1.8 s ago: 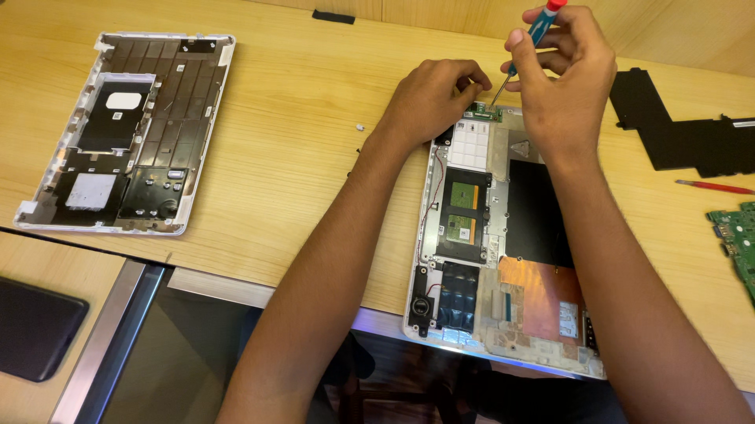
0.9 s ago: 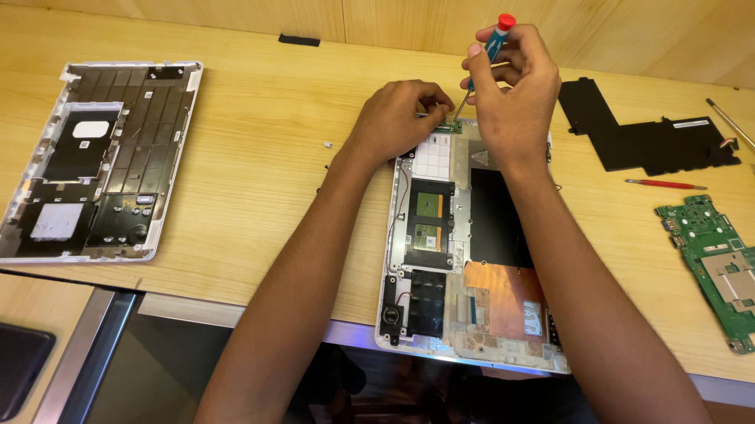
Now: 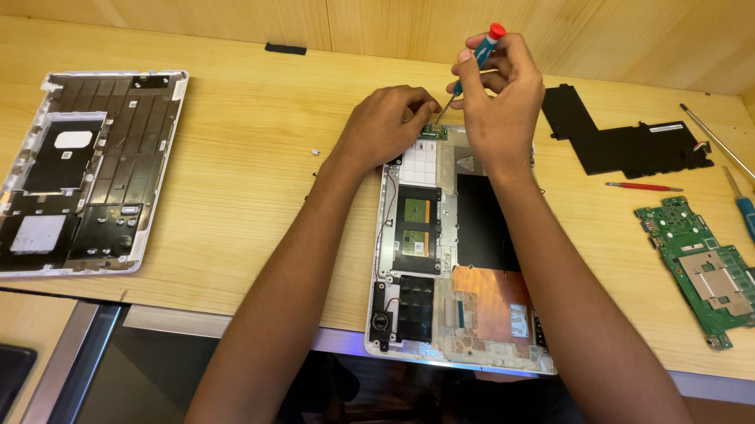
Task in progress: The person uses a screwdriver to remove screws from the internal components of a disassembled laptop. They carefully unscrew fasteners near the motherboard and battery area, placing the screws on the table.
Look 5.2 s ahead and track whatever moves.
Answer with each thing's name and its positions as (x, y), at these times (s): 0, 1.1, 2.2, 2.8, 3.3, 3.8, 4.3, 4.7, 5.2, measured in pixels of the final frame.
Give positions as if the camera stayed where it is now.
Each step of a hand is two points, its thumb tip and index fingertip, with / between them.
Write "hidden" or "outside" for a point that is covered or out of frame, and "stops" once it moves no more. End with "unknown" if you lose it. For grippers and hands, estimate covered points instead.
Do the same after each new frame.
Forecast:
teal precision screwdriver with red cap: (468, 73) (469, 70) (497, 54) (485, 59) (471, 74) (465, 79) stops
left hand: (430, 104)/(436, 112) (444, 96)/(445, 93) (450, 109)/(450, 111) (421, 84)/(427, 91) (417, 93)/(425, 102) (424, 99)/(428, 109) stops
right hand: (466, 49)/(469, 50) (469, 46)/(489, 59) (522, 31)/(509, 22) (507, 34)/(499, 25) (493, 49)/(480, 41) (473, 52)/(473, 49) (469, 54)/(469, 53) (460, 54)/(469, 52) (457, 54)/(471, 50)

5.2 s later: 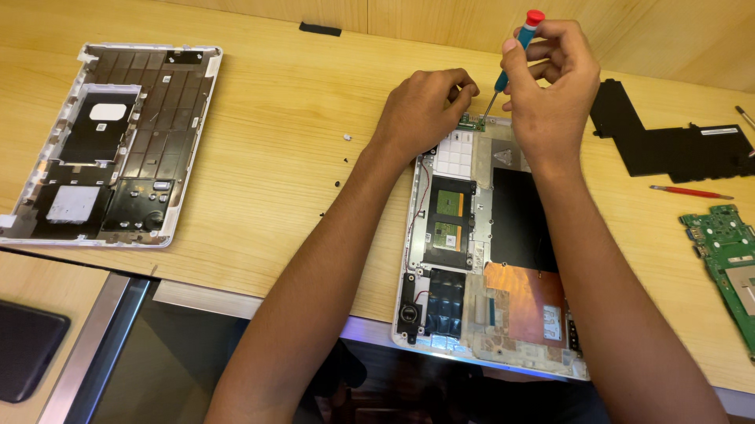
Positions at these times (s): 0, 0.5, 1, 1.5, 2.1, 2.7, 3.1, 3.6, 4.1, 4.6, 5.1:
teal precision screwdriver with red cap: (510, 67) (507, 68) (511, 66) (510, 68) (508, 70) (506, 79) (499, 71) (504, 73) (495, 76) (504, 73) (505, 88)
right hand: (510, 39)/(525, 36) (509, 38)/(524, 37) (513, 37)/(527, 33) (514, 39)/(527, 38) (513, 40)/(526, 38) (491, 51)/(527, 59) (493, 52)/(501, 50) (504, 57)/(503, 56) (478, 57)/(498, 63) (501, 56)/(481, 50) (480, 64)/(512, 80)

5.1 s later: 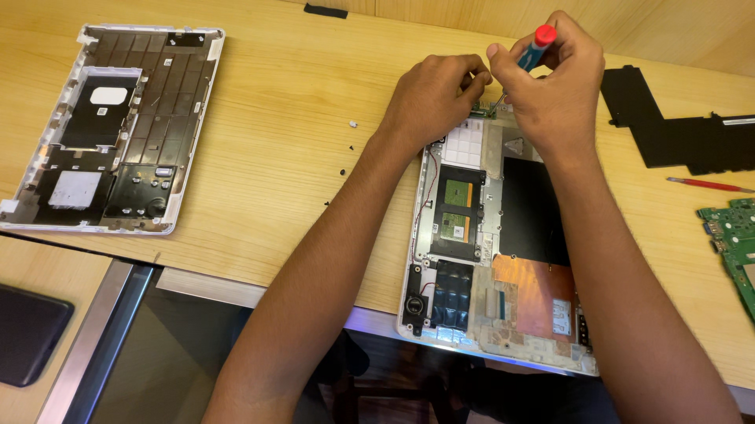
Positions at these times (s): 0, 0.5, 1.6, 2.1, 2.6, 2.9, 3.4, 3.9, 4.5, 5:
teal precision screwdriver with red cap: (519, 73) (522, 76) (532, 64) (531, 63) (529, 64) (528, 64) (532, 63) (548, 62) (551, 65) (552, 67)
right hand: (494, 47)/(527, 64) (491, 49)/(529, 66) (524, 15)/(537, 39) (522, 16)/(535, 39) (516, 20)/(530, 41) (511, 26)/(528, 43) (517, 24)/(533, 41) (545, 9)/(554, 33) outside/(559, 32) outside/(574, 45)

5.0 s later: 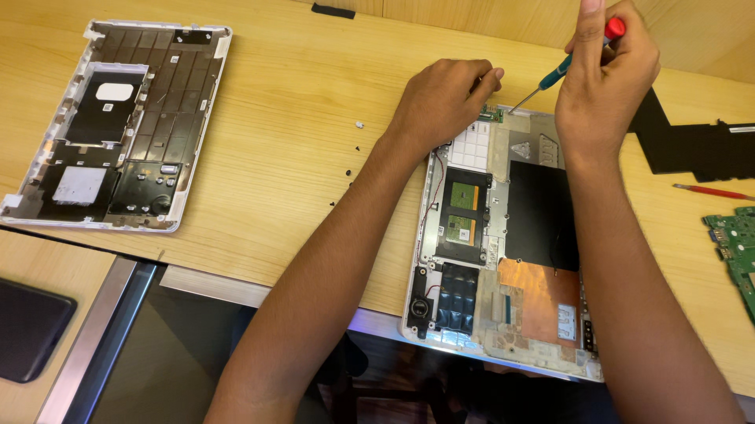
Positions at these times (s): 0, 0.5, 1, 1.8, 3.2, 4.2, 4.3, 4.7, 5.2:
left hand: (498, 70)/(492, 91) (498, 71)/(491, 91) (498, 71)/(491, 92) (498, 72)/(487, 96) (500, 74)/(485, 99) (491, 74)/(484, 95) (490, 76)/(483, 94) (501, 77)/(484, 99) (500, 90)/(494, 98)
right hand: outside/(586, 49) outside/(585, 47) outside/(595, 37) outside/(599, 39) outside/(596, 48) outside/(553, 49) (574, 2)/(549, 46) (582, 0)/(553, 50) outside/(547, 52)

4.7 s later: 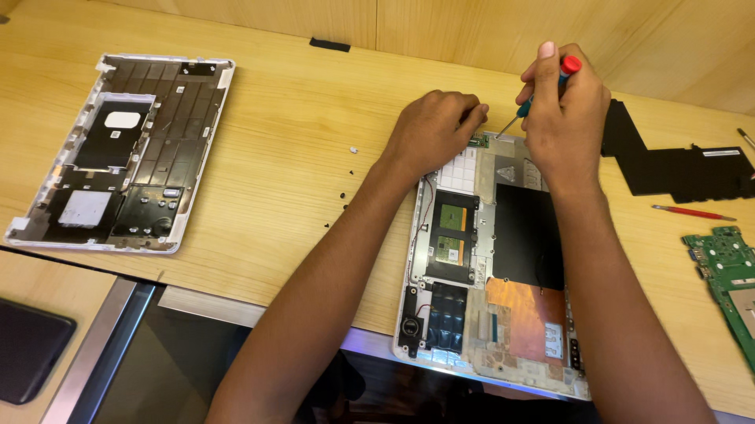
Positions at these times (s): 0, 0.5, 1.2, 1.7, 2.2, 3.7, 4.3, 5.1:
teal precision screwdriver with red cap: (533, 101) (535, 99) (538, 97) (527, 109) (524, 108) (525, 110) (524, 108) (641, 108)
left hand: (483, 107)/(469, 127) (483, 119)/(479, 125) (499, 144)/(489, 132) (485, 127)/(484, 133) (486, 126)/(483, 133) (442, 122)/(465, 123) (445, 124)/(466, 127) (450, 118)/(467, 128)
right hand: (550, 43)/(528, 84) (557, 40)/(523, 86) (553, 44)/(531, 95) (520, 62)/(522, 115) (515, 65)/(513, 116) (516, 65)/(510, 112) (516, 64)/(509, 108) (675, 61)/(617, 98)

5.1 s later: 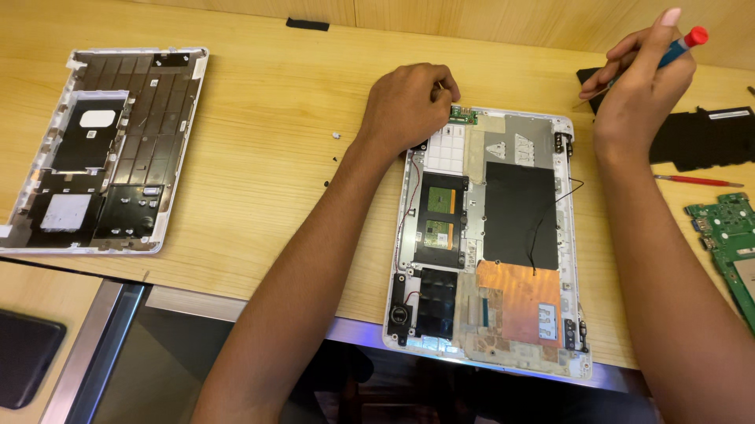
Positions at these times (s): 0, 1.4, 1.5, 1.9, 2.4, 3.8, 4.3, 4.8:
teal precision screwdriver with red cap: (636, 72) (628, 75) (629, 75) (630, 80) (615, 80) (618, 66) (624, 61) (629, 56)
right hand: (672, 16)/(611, 63) (618, 29)/(607, 94) (618, 29)/(605, 95) (602, 47)/(596, 111) (594, 51)/(584, 102) (609, 25)/(594, 74) (588, 29)/(616, 71) (618, 15)/(630, 59)

